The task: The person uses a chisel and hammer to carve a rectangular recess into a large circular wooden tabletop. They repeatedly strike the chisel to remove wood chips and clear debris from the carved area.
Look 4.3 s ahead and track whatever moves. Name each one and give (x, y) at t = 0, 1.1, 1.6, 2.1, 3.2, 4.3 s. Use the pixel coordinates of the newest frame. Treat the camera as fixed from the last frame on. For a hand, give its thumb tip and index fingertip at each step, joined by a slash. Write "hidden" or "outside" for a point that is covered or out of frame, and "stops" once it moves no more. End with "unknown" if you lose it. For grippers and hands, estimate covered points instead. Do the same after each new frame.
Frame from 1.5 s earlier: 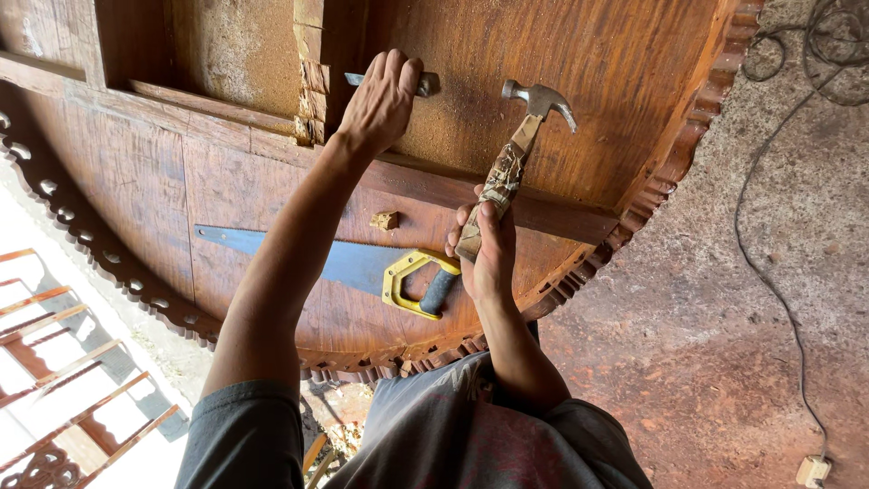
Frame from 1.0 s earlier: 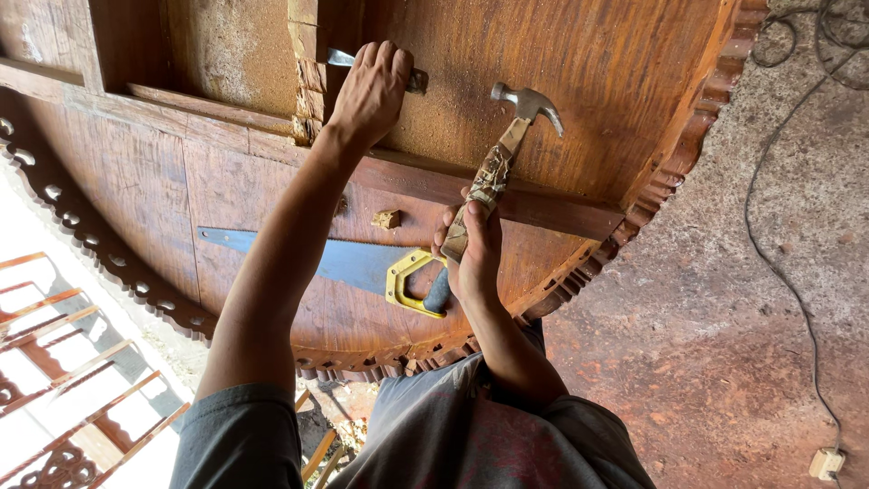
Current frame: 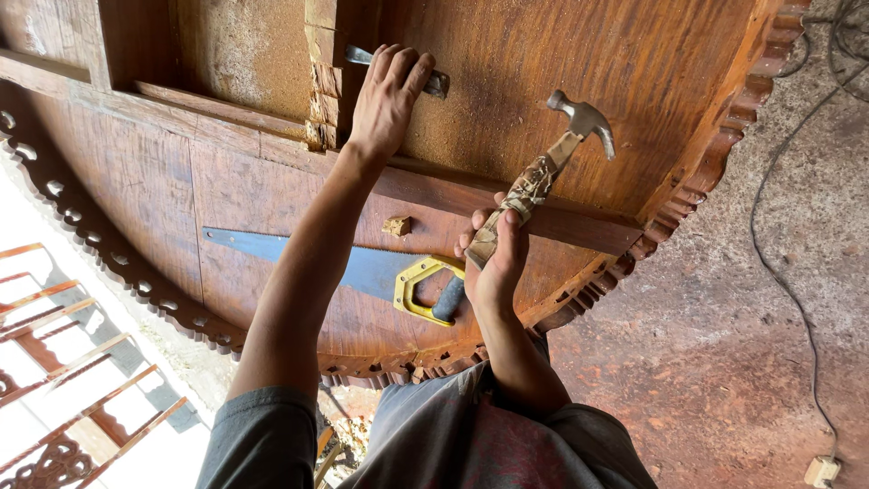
claw hammer with wrapped wooden handle: (540, 174) (617, 230) (453, 157) (493, 163) (460, 167) (562, 149)
left hand: (398, 78)/(436, 49) (391, 74)/(411, 36) (387, 72)/(410, 35) (385, 77)/(407, 36) (400, 71)/(412, 33) (375, 23)/(375, 3)
right hand: (514, 215)/(500, 199) (547, 219)/(531, 206) (481, 207)/(475, 202) (467, 218)/(463, 218) (462, 200)/(448, 210) (518, 164)/(537, 159)

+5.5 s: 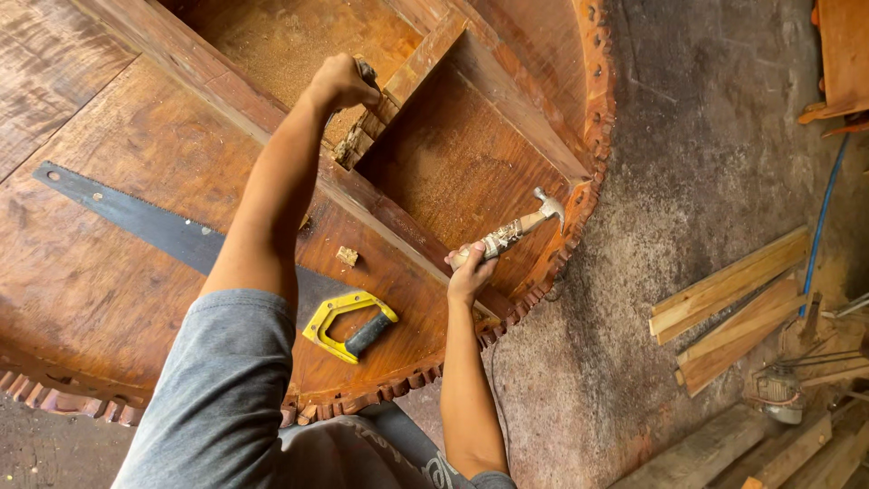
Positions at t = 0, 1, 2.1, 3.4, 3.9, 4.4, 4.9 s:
claw hammer with wrapped wooden handle: (508, 235) (503, 234) (502, 259) (516, 394) (370, 379) (332, 324) (262, 306)
metal chisel with dark handle: (368, 79) (253, 209) (259, 330) (317, 421) (225, 437) (75, 381) outside
pale wood block: hidden (290, 218) (319, 247) stops
left hand: (375, 97)/(368, 90) (283, 216)/(265, 214) (282, 337)/(260, 316) (326, 431)/(315, 406) (231, 450)/(220, 409) (95, 393)/(67, 366) outside
right hand: (479, 240)/(480, 238) (482, 240)/(488, 233) (479, 270)/(477, 265) (503, 423)/(502, 414) (358, 420)/(373, 413) (322, 367)/(346, 350) (256, 344)/(283, 323)

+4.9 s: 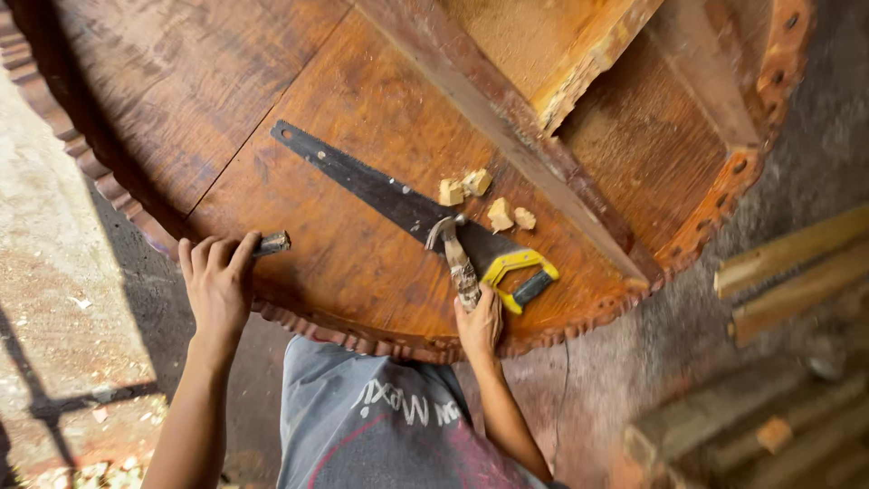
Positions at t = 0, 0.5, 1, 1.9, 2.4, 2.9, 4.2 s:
claw hammer with wrapped wooden handle: (460, 268) (449, 262) (452, 268) (561, 365) (669, 414) (722, 349) (735, 169)
metal chisel with dark handle: (254, 249) (259, 223) (259, 215) (395, 281) (569, 338) (687, 291) (761, 227)
left hand: (251, 261)/(256, 236) (243, 239)/(260, 205) (256, 227)/(259, 198) (401, 294)/(392, 279) (576, 346)/(564, 335) (691, 296)/(687, 286) (750, 232)/(766, 211)
right hand: (457, 300)/(481, 284) (445, 289)/(467, 272) (446, 289)/(469, 271) (535, 398)/(547, 385) (642, 432)/(647, 420) (713, 378)/(716, 372) (747, 195)/(730, 185)

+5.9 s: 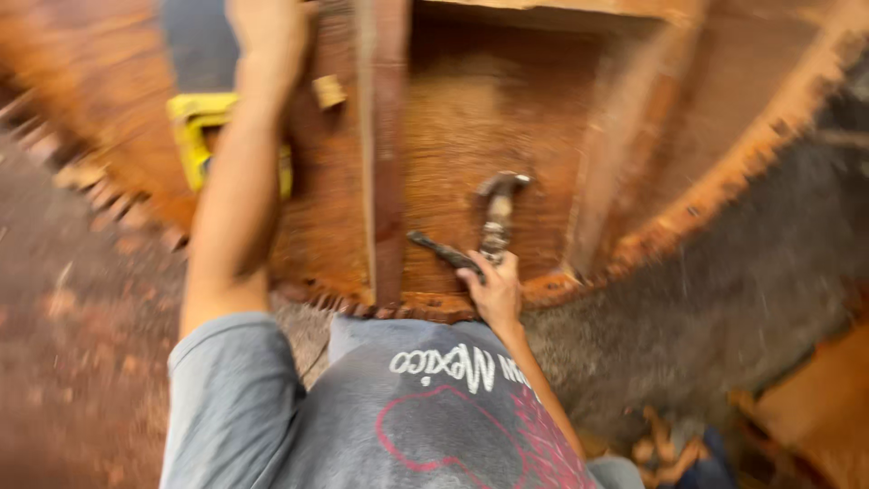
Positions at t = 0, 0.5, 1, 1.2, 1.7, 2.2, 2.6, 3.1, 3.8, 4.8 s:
claw hammer with wrapped wooden handle: (497, 228) (497, 225) (497, 226) (495, 224) (496, 227) (495, 225) (495, 224) (494, 226) (495, 226) (541, 228)
metal chisel with dark handle: (445, 253) (447, 254) (455, 259) (460, 264) (472, 273) (465, 265) (448, 257) (446, 256) (446, 256) (503, 261)
splintered pale wood chunk: hidden (424, 160) (450, 233) (453, 250) (453, 293) (444, 308) (451, 313) (409, 222) (287, 123) (305, 135)
right hand: (461, 274)/(473, 254) (462, 274)/(476, 253) (462, 277)/(476, 256) (460, 277)/(475, 256) (463, 277)/(475, 255) (467, 280)/(474, 256) (468, 280)/(474, 256) (460, 279)/(476, 257) (460, 279)/(475, 255) (530, 285)/(531, 260)

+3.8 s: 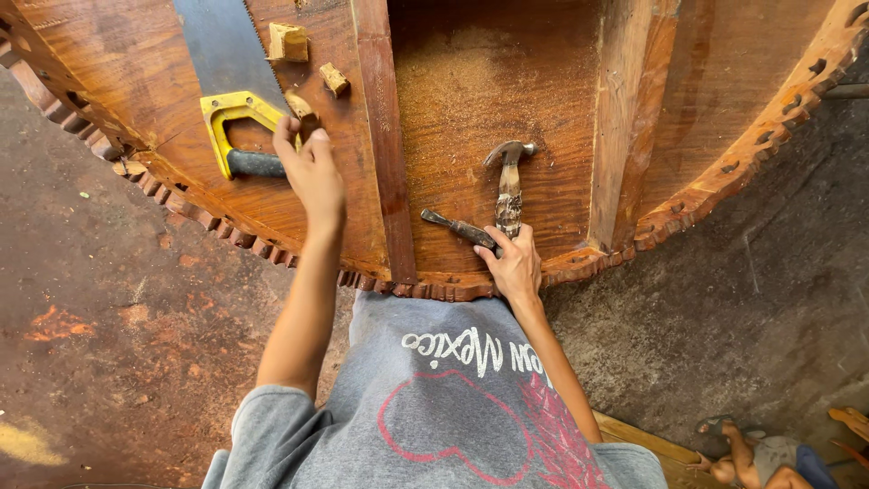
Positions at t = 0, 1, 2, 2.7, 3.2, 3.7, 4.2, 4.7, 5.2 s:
claw hammer with wrapped wooden handle: (509, 198) (552, 190) (557, 124) (557, 124) (557, 124) (557, 124) (557, 124) (560, 123) (559, 130)
metal chisel with dark handle: (460, 230) (510, 220) (395, 100) (389, 97) (389, 95) (389, 99) (416, 100) outside outside
splintered pale wood chunk: (301, 111) (318, 123) stops
left hand: (323, 134)/(292, 115) (511, 225)/(526, 207) (405, 104)/(407, 71) (403, 105)/(404, 66) (401, 104)/(405, 65) (400, 105)/(405, 70) (447, 104)/(453, 78) (477, 12)/outside (452, 11)/outside
right hand: (476, 251)/(490, 227) (541, 244)/(542, 220) (532, 179)/(572, 130) (528, 179)/(570, 129) (528, 183)/(570, 127) (525, 184)/(570, 130) (521, 182)/(568, 129) (541, 166)/(572, 128) (543, 166)/(577, 143)

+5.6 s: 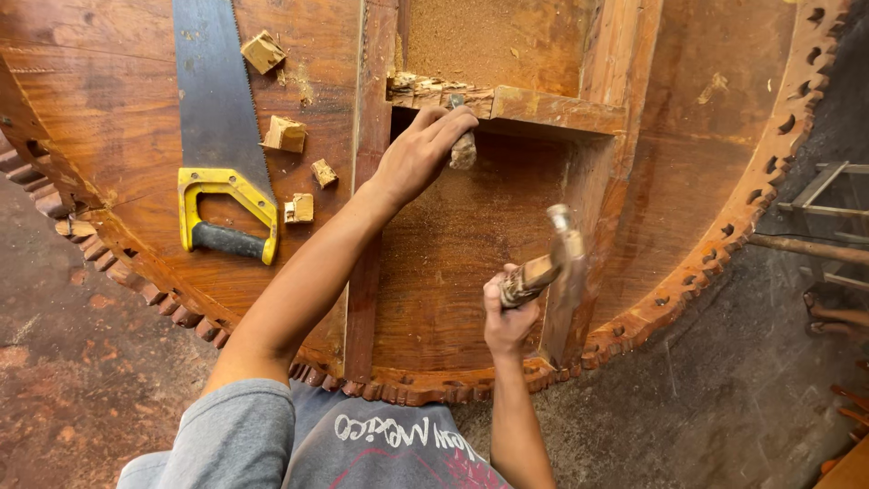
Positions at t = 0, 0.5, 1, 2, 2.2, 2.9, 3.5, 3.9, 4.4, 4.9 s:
claw hammer with wrapped wooden handle: (538, 272) (531, 306) (479, 231) (480, 248) (490, 278) (527, 302) (491, 274) (485, 265) (487, 259) (481, 265)
metal chisel with dark handle: (460, 133) (461, 136) (460, 134) (457, 133) (458, 143) (465, 44) (461, 69) (408, 119) (399, 203) (341, 26)
left hand: (443, 141)/(469, 117) (445, 144)/(469, 120) (446, 143)/(469, 120) (450, 144)/(469, 119) (468, 157)/(471, 128) (462, 39)/(462, 20) (451, 66)/(442, 65) (417, 137)/(392, 121) (417, 246)/(429, 234) (395, 49)/(390, 28)
right hand: (493, 293)/(497, 290) (477, 294)/(489, 279) (460, 268)/(481, 261) (459, 257)/(481, 246) (468, 289)/(490, 279) (496, 325)/(504, 319) (473, 307)/(485, 310) (468, 297)/(477, 302) (476, 293)/(505, 288) (468, 294)/(505, 268)

